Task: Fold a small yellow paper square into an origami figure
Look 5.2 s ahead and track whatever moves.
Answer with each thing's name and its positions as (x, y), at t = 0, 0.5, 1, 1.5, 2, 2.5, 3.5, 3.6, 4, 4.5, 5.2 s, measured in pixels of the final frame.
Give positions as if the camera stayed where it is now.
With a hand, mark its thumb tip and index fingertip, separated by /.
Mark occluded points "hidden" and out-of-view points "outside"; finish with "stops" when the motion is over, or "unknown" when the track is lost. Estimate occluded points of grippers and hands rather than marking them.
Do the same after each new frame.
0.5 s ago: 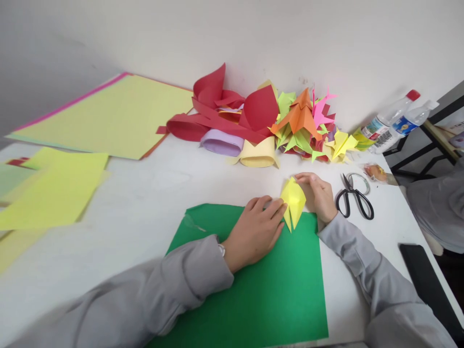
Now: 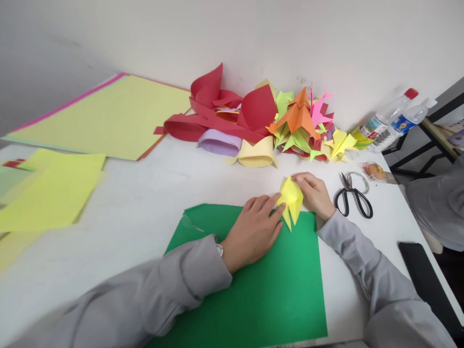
left hand: (281, 222)/(287, 208) (282, 223)/(286, 208) (282, 223)/(285, 208) (273, 219)/(281, 210) (282, 214)/(281, 213) (282, 214)/(281, 211) (285, 214)/(282, 215) (286, 215)/(281, 215) (285, 215)/(281, 213) (285, 216)/(281, 214) (280, 213)/(285, 214)
right hand: (297, 178)/(291, 182) (288, 181)/(287, 180) (301, 179)/(296, 185) (297, 206)/(295, 204) (293, 193)/(292, 195) (292, 190)/(293, 194) (294, 184)/(292, 188) (294, 184)/(291, 185) (293, 183)/(291, 183) (291, 178)/(292, 184) (287, 180)/(293, 187)

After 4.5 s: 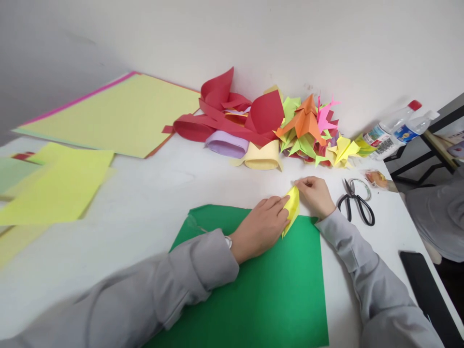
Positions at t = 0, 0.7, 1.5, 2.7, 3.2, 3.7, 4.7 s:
left hand: (288, 220)/(284, 217) (284, 217)/(289, 218) (293, 229)/(299, 215) (285, 204)/(291, 196) (285, 204)/(290, 194) (285, 204)/(289, 198) (282, 209)/(287, 211)
right hand: (295, 182)/(295, 188) (292, 184)/(297, 191) (305, 204)/(301, 206) (297, 197)/(292, 192) (296, 199)/(292, 192) (303, 199)/(292, 195) (304, 213)/(293, 205)

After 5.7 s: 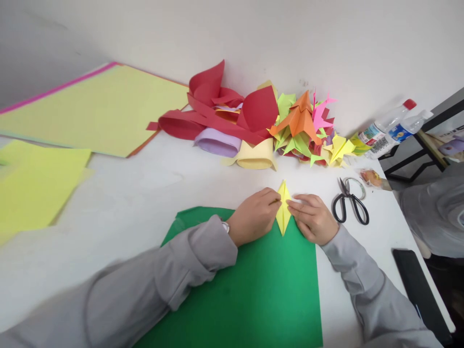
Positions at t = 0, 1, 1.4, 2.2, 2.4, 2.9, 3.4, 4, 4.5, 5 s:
small folded yellow origami paper: (283, 208) (285, 209) (285, 208) (285, 208) (285, 207) (283, 208) (285, 210) (282, 217) stops
left hand: (278, 207)/(283, 208) (280, 222)/(284, 218) (281, 227)/(284, 217) (283, 228)/(284, 217) (281, 227)/(284, 217) (282, 228)/(281, 220) (284, 229)/(285, 220) (274, 199)/(278, 189) (272, 198)/(274, 199) (272, 199)/(275, 195)
right hand: (299, 219)/(285, 211) (288, 235)/(283, 229) (286, 242)/(281, 235) (284, 255)/(279, 247) (281, 256)/(277, 247) (288, 226)/(286, 210) (294, 216)/(288, 210) (289, 224)/(283, 218) stops

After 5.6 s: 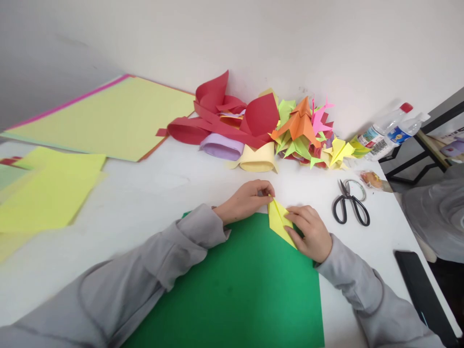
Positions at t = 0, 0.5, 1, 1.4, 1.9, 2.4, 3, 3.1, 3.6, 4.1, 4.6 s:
left hand: (273, 198)/(273, 200) (273, 196)/(275, 198) (274, 196)/(274, 198) (268, 193)/(271, 195) (277, 223)/(280, 227) (281, 226)/(286, 221) (282, 227)/(283, 222) (282, 227)/(284, 221) stops
right hand: (288, 227)/(283, 219) (288, 228)/(284, 218) (286, 231)/(282, 221) (285, 231)/(282, 219) (289, 225)/(288, 213) (288, 223)/(284, 206) (288, 220)/(284, 201) (289, 217)/(285, 200) (289, 209)/(284, 195) stops

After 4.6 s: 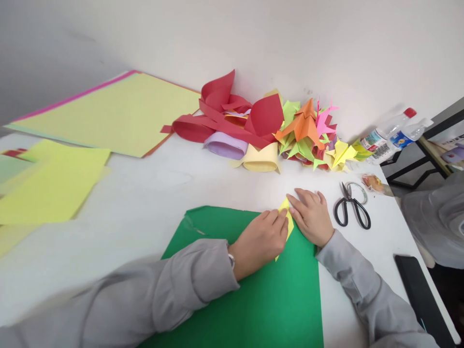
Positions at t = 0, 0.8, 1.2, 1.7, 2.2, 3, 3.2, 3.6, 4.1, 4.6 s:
small folded yellow origami paper: (286, 227) (286, 226) (286, 226) (284, 227) (284, 227) (289, 217) (289, 218) (292, 222) (293, 231) (295, 235)
left hand: (284, 228)/(288, 219) (284, 228)/(288, 221) (283, 227)/(286, 220) (280, 228)/(285, 221) (283, 219)/(283, 207) (298, 223)/(293, 210) (297, 220)/(293, 217) (298, 222)/(293, 221) (302, 227)/(295, 236) (302, 226)/(292, 236)
right hand: (292, 208)/(286, 198) (291, 208)/(287, 193) (292, 209)/(285, 200) (290, 213)/(285, 203) (290, 219)/(290, 206) (297, 212)/(299, 203) (291, 222)/(286, 209) (295, 215)/(290, 215) (293, 215)/(292, 219) (294, 213)/(295, 218)

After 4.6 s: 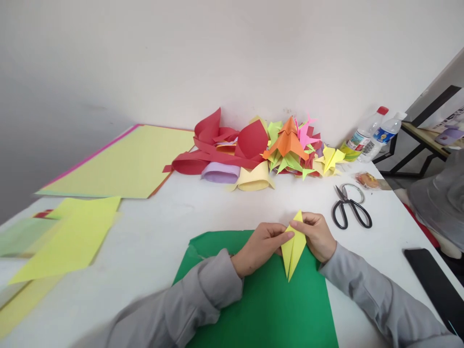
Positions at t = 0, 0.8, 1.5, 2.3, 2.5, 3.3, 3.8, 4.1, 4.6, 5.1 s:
small folded yellow origami paper: (294, 246) (293, 251) (292, 252) (291, 257) (291, 257) (291, 249) stops
left hand: (298, 234)/(293, 247) (296, 236)/(282, 250) (295, 235)/(278, 247) (293, 234)/(278, 247) (293, 233)/(283, 247) (293, 234)/(293, 242) (292, 234)/(293, 242) (292, 234)/(291, 243) (292, 235)/(289, 242) (292, 236)/(286, 246)
right hand: (290, 223)/(293, 229) (291, 222)/(300, 232) (301, 210)/(298, 220) (289, 224)/(299, 231) (290, 222)/(298, 229) (288, 227)/(295, 231) (289, 226)/(296, 232) (295, 217)/(302, 227) (291, 224)/(299, 230) (285, 233)/(293, 235)

